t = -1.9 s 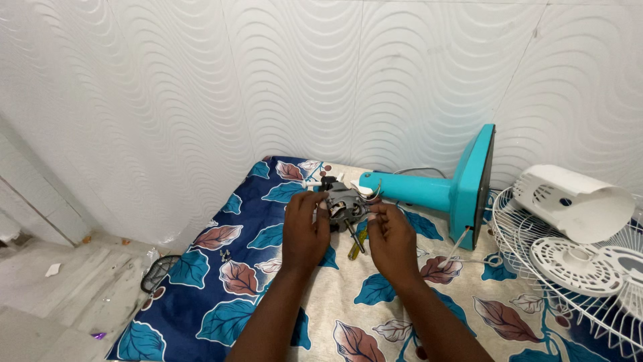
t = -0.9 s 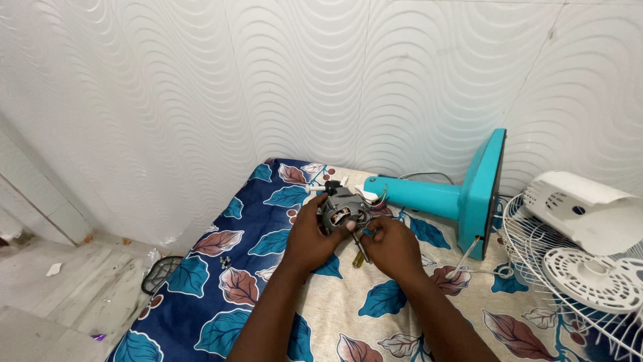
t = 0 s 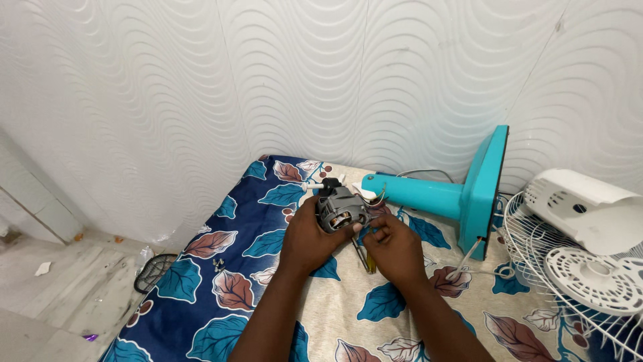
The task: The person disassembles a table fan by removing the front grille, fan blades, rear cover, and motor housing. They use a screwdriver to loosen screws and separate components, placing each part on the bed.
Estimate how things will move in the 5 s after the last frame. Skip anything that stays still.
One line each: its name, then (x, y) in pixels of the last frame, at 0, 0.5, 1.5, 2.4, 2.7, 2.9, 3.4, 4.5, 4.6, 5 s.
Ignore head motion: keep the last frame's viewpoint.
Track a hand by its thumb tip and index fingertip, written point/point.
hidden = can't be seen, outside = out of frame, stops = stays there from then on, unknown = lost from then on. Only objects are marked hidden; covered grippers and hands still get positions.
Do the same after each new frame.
grey metal fan motor with shaft and black gearbox: (339, 207) (327, 202) (307, 197) (306, 198) (306, 199) (307, 199) (306, 195) (320, 189) (322, 189) (329, 202)
yellow-handled screwdriver: (370, 250) (373, 247) (375, 244) (372, 242) (372, 243) (371, 242) (371, 242) (375, 235) stops
left hand: (360, 229)/(327, 200) (350, 226)/(308, 186) (325, 205)/(286, 185) (319, 204)/(284, 188) (317, 198)/(287, 190) (314, 196)/(287, 195) (314, 196)/(288, 190) (320, 220)/(322, 187) (320, 221)/(324, 189) (320, 220)/(326, 203)
right hand: (366, 237)/(373, 227) (370, 237)/(378, 225) (373, 235)/(378, 222) (364, 235)/(373, 222) (364, 234)/(372, 224) (365, 235)/(372, 223) (364, 233)/(370, 220) (371, 227)/(374, 210) stops

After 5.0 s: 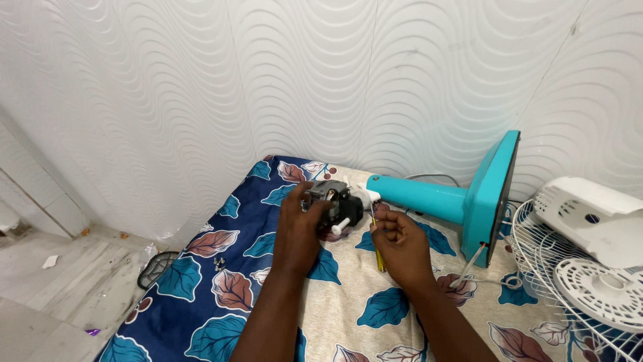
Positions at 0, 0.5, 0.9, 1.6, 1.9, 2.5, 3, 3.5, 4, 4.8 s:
yellow-handled screwdriver: (377, 239) (375, 239) (378, 240) (373, 231) (368, 225) (373, 220) (373, 221) (371, 220) (375, 223) (360, 232)
left hand: (323, 222)/(329, 204) (334, 237)/(324, 207) (340, 236)/(331, 205) (334, 225)/(339, 205) (335, 219)/(335, 196) (343, 231)/(337, 202) (347, 219)/(280, 179) (321, 195)/(301, 192) (323, 200)/(289, 192) (324, 206)/(302, 183)
right hand: (372, 231)/(376, 214) (368, 231)/(372, 217) (373, 225)/(369, 215) (361, 240)/(366, 211) (352, 239)/(364, 205) (357, 232)/(371, 202) (359, 229)/(375, 201) (361, 231)/(372, 200) (367, 232)/(377, 201) (361, 239)/(363, 233)

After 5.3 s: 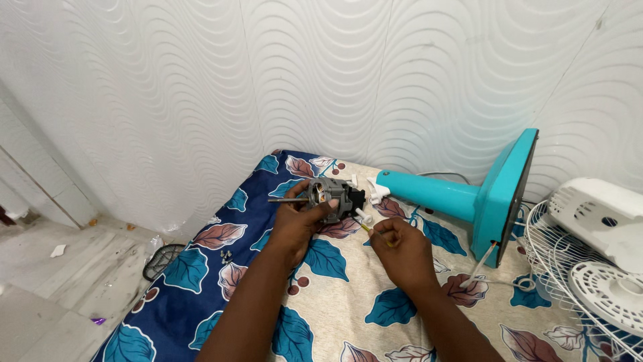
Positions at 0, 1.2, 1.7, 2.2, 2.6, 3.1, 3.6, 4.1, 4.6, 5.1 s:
right hand: (371, 236)/(377, 233) (369, 236)/(375, 224) (371, 229)/(380, 218) (376, 226)/(384, 215) (369, 228)/(382, 211) (369, 233)/(380, 206) (369, 233)/(378, 209) (370, 232)/(380, 206) (373, 230)/(381, 210) (375, 222)/(385, 207)

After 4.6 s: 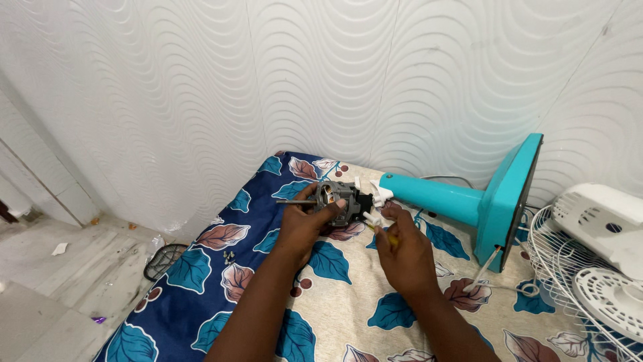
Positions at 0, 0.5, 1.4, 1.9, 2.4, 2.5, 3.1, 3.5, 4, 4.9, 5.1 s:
right hand: (377, 232)/(386, 212) (379, 225)/(389, 210) (373, 239)/(376, 224) (373, 232)/(379, 224) (374, 236)/(380, 218) (373, 235)/(379, 215) (371, 237)/(375, 213) (373, 235)/(380, 212) (377, 232)/(387, 213) (373, 240)/(378, 214) (371, 231)/(382, 215)

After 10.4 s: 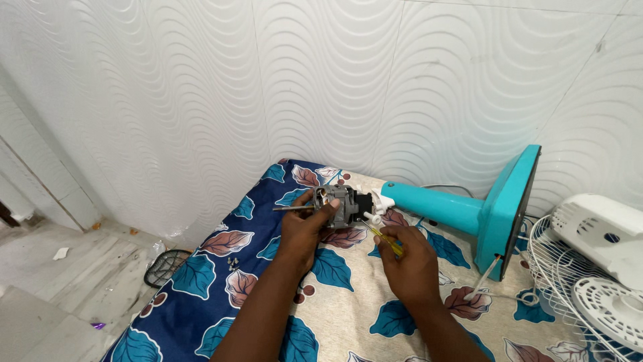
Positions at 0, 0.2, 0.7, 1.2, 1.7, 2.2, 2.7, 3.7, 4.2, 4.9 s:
yellow-handled screwdriver: (379, 233) (378, 233) (376, 237) (375, 239) (375, 237) (376, 238) (377, 238) (379, 232) (367, 245) (374, 241)
left hand: (334, 203)/(321, 189) (334, 204)/(320, 190) (347, 215)/(326, 192) (345, 216)/(326, 193) (345, 215)/(326, 194) (345, 214)/(327, 194) (344, 214)/(326, 193) (322, 196)/(318, 190) (315, 192)/(321, 193) (309, 190)/(327, 195)
right hand: (377, 238)/(384, 232) (377, 239)/(383, 232) (375, 238)/(384, 243) (376, 249)/(376, 236) (373, 243)/(380, 223) (374, 244)/(383, 218) (375, 245)/(383, 221) (378, 237)/(383, 233) (366, 241)/(369, 240) (370, 236)/(372, 240)

